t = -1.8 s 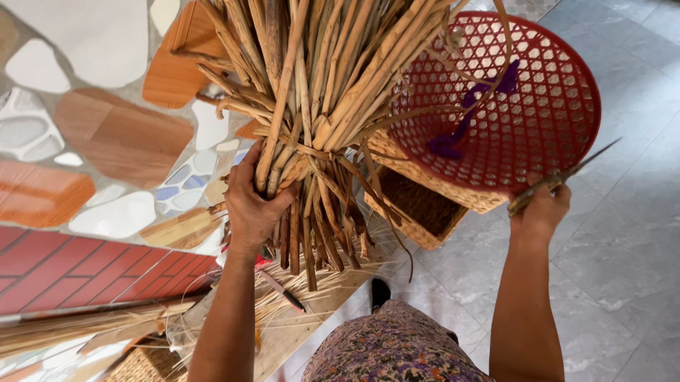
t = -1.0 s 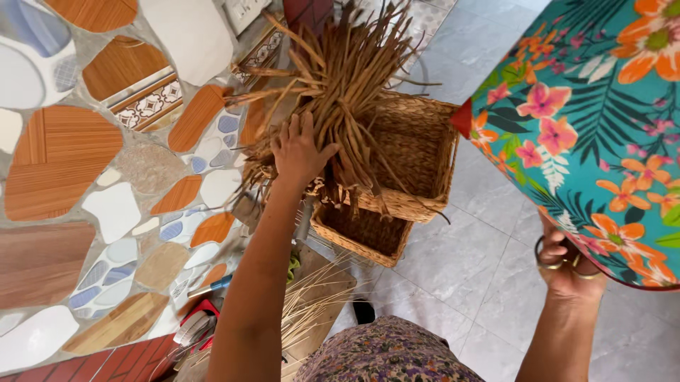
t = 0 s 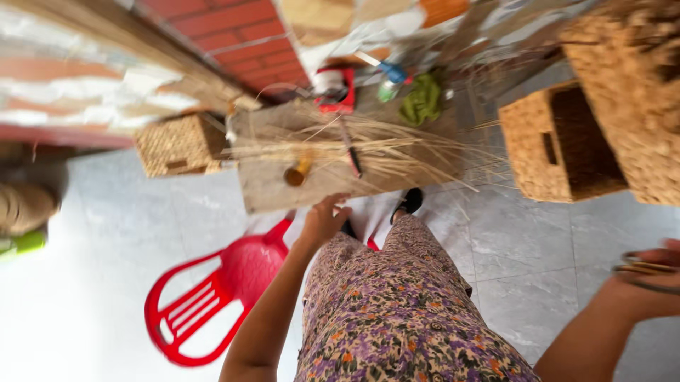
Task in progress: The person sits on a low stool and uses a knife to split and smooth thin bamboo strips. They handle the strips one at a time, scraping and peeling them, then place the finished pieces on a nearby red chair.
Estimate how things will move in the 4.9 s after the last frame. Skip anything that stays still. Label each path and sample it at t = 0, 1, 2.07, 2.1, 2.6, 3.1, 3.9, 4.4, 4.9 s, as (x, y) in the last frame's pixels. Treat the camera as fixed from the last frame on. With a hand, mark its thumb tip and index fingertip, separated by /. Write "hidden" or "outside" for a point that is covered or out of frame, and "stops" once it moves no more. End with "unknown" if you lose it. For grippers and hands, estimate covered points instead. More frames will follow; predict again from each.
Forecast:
metal scissors: (592, 273) (439, 268) (330, 234) (329, 234) (322, 223) (325, 222) (320, 185) stops
small glass of tea: (295, 174) (295, 174) (295, 174) (295, 174) (295, 174) (295, 174) (295, 174) (295, 174) (280, 170)
low red plastic stool: (373, 243) (373, 243) (373, 243) (373, 243) (336, 281) (343, 273) (354, 270) stops
left hand: (346, 212)/(345, 198) (329, 351)/(334, 349) (385, 297)/(381, 273) (384, 299)/(381, 276) (374, 299)/(373, 293) (371, 267)/(367, 257) (286, 274)/(284, 269) (280, 266)/(278, 262) (282, 260)/(280, 258)

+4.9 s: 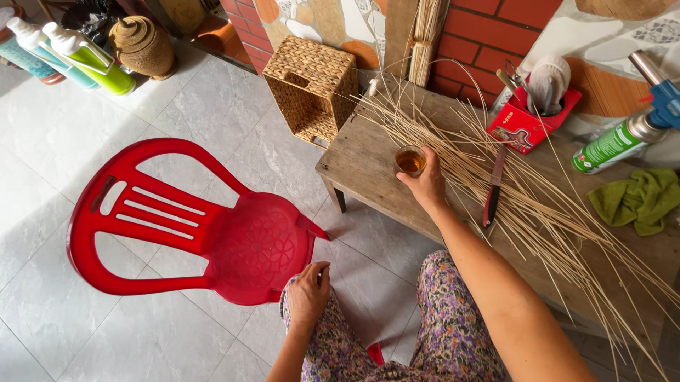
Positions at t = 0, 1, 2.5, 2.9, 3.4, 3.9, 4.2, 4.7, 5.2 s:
small glass of tea: (410, 162) (446, 97) (425, 93) stops
knife with red and black handle: (495, 186) (495, 186) (495, 186) (495, 186) (495, 186) (495, 186) (495, 186) (517, 199) (341, 272)
left hand: (326, 269)/(325, 265) (320, 265)/(319, 262) (320, 266)/(319, 263) (321, 272)/(321, 268) (321, 270)/(321, 267) (321, 271)/(321, 268) (322, 269)/(322, 267) (314, 274)/(313, 270) (354, 275)/(363, 271)
right hand: (398, 174)/(424, 146) (434, 108)/(463, 89) outside (581, 222)/(582, 211) (602, 262)/(621, 259) (608, 253)/(625, 240) (497, 212)/(505, 199) (504, 229)/(501, 217) (419, 277)/(412, 265)

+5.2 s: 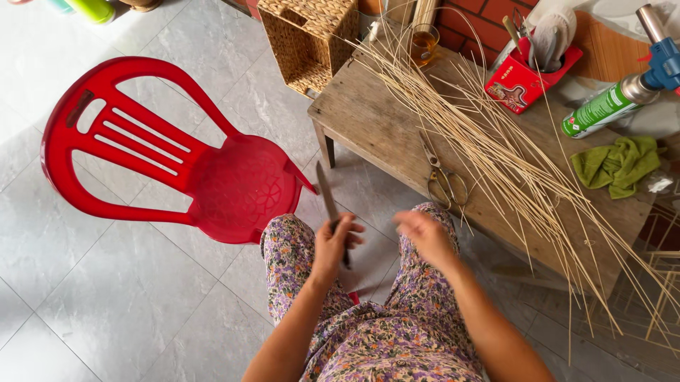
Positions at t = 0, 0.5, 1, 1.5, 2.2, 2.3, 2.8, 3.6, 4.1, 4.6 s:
metal scissors: (436, 166) (445, 173) (391, 133) (396, 121) stops
knife with red and black handle: (333, 212) (265, 224) (283, 218) (299, 218) (336, 246) (339, 249) (397, 245) (488, 142) (454, 137) (465, 139)
bundle of thin bamboo strips: (483, 149) (483, 149) (483, 149) (483, 149) (483, 149) (483, 149) (483, 149) (483, 149) (459, 163) (464, 156)
left hand: (345, 219)/(353, 217) (286, 227)/(291, 223) (308, 224)/(314, 223) (309, 220)/(320, 222) (340, 236)/(340, 238) (343, 241)/(344, 242) (353, 253)/(353, 240) (334, 229)/(337, 222) (326, 224)/(330, 219) (324, 220)/(328, 215)
right hand: (406, 227)/(401, 216) (456, 199)/(463, 183) (403, 155)/(407, 139) (362, 196)/(361, 188) (347, 269)/(351, 250) (348, 270)/(350, 247) (372, 248)/(373, 236) (451, 166)/(470, 149) (443, 164)/(452, 150) (442, 166)/(453, 148)

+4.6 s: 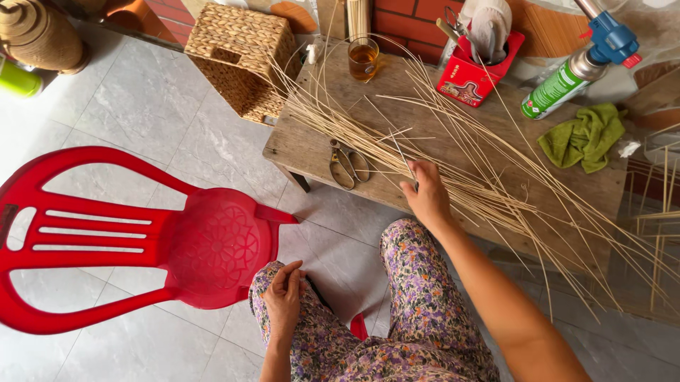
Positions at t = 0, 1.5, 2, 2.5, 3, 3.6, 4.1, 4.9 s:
knife with red and black handle: (409, 170) (413, 189) (414, 192) (421, 193) (462, 193) (470, 166) (475, 156) (499, 150)
bundle of thin bamboo strips: (420, 170) (408, 171) (407, 176) (417, 179) (429, 180) stops
left hand: (296, 270)/(299, 262) (233, 83)/(262, 88) (256, 89)/(258, 89) (296, 128)/(280, 115) (286, 262)/(290, 252) (275, 279)/(279, 269) stops
right hand: (401, 183)/(407, 164) (399, 184)/(411, 171) (401, 186)/(414, 172) (414, 185)/(420, 173) (450, 209)/(468, 181) (463, 173)/(466, 164) (470, 163)/(480, 161) (481, 149)/(476, 147)

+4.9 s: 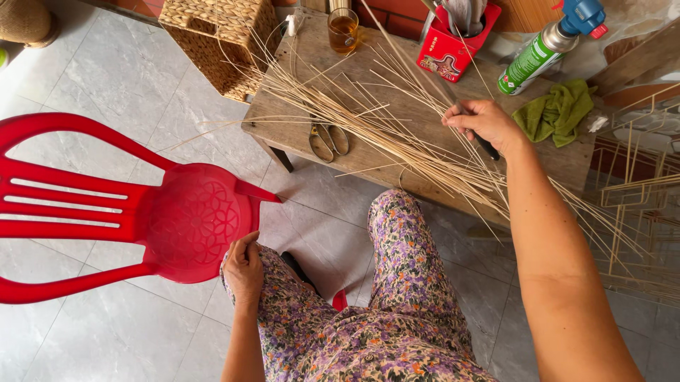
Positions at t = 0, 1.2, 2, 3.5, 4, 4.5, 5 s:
knife with red and black handle: (467, 122) (436, 198) (407, 151) (446, 149) (449, 142) (455, 143) (455, 143)
single thin bamboo strip: (425, 87) (463, 132) (278, 159) (281, 189) (226, 172) (340, 152) hidden
left hand: (250, 242)/(256, 235) (359, 263)/(370, 256) (274, 264)/(281, 251) (312, 259)/(319, 253) (312, 257)/(312, 246) (392, 219)/(394, 213) (329, 191)/(324, 184)
right hand: (451, 121)/(447, 120) (414, 195)/(411, 193) (403, 163)/(411, 148) (440, 153)/(441, 140) (440, 145)/(442, 131) (375, 193)/(370, 189) (391, 190)/(403, 147)

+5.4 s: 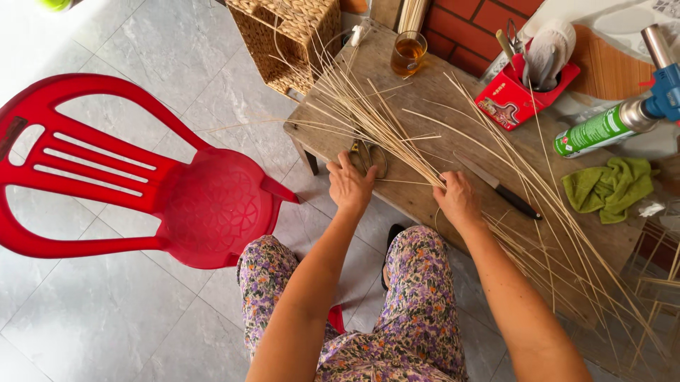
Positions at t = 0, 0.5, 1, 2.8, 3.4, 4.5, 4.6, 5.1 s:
metal scissors: (362, 149) (330, 137) (331, 133) (343, 132) stops
bundle of thin bamboo strips: (433, 177) (433, 161) (427, 166) (562, 113) (539, 70) (426, 145) (423, 156) (415, 162)
left hand: (376, 169)/(345, 155) (335, 159)/(311, 141) (339, 163)/(328, 147) (677, 60)/outside (553, 128)/(552, 98) (442, 147)/(413, 141) (429, 163)/(404, 152) (370, 217)/(373, 207)
right hand: (434, 187)/(443, 176) (441, 177)/(450, 172) (434, 181)/(444, 178) (482, 168)/(487, 136) (452, 175)/(453, 157) (452, 190)/(464, 175) (453, 196)/(462, 176) (516, 189)/(514, 177)

